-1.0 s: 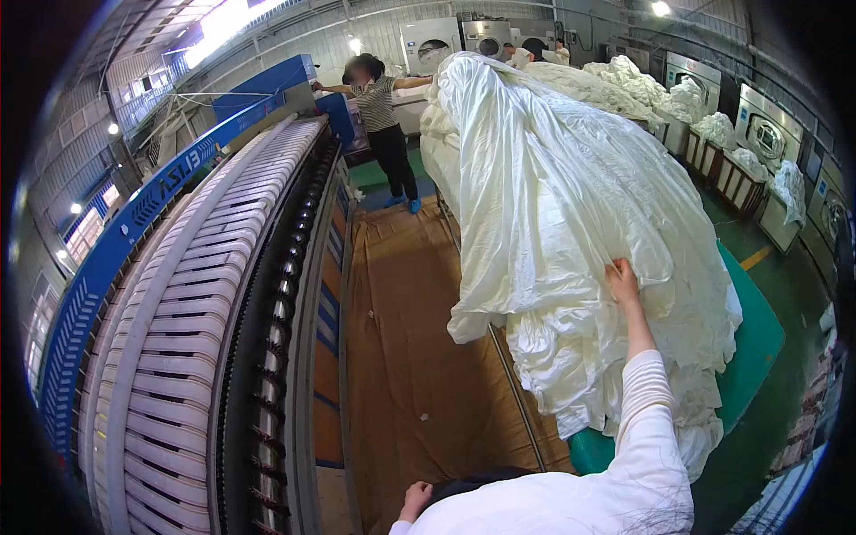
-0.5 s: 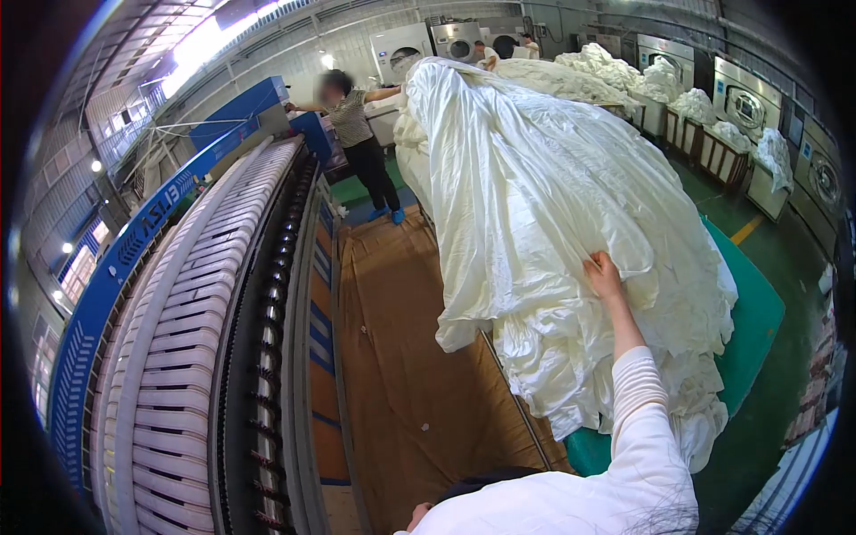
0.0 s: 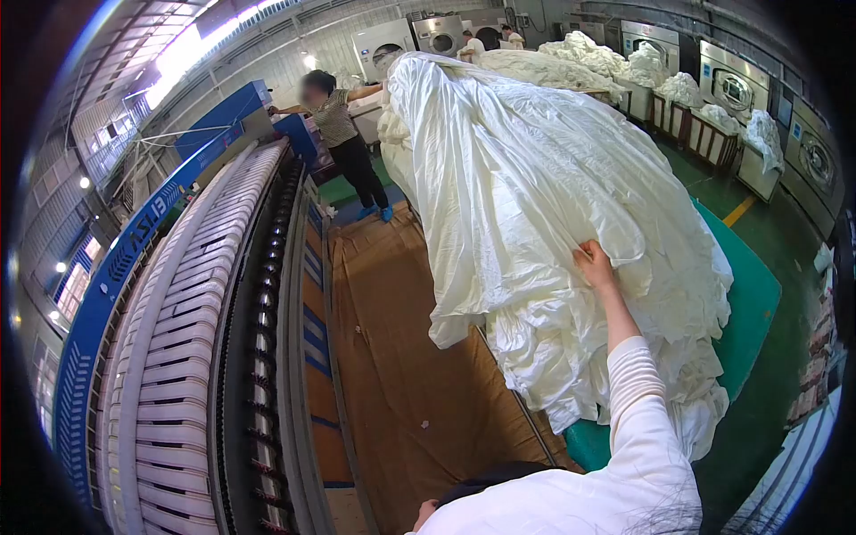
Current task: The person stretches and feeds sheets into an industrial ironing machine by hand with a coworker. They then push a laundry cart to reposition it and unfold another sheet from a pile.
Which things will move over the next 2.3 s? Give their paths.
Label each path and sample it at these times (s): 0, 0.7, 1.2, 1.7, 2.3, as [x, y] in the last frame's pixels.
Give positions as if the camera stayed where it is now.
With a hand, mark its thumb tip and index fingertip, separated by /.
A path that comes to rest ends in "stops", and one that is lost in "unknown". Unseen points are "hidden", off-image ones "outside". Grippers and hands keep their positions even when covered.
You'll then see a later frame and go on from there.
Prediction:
left hand: [442, 498]/[442, 501] [554, 508]/[590, 510] outside outside [591, 511]/[626, 523]

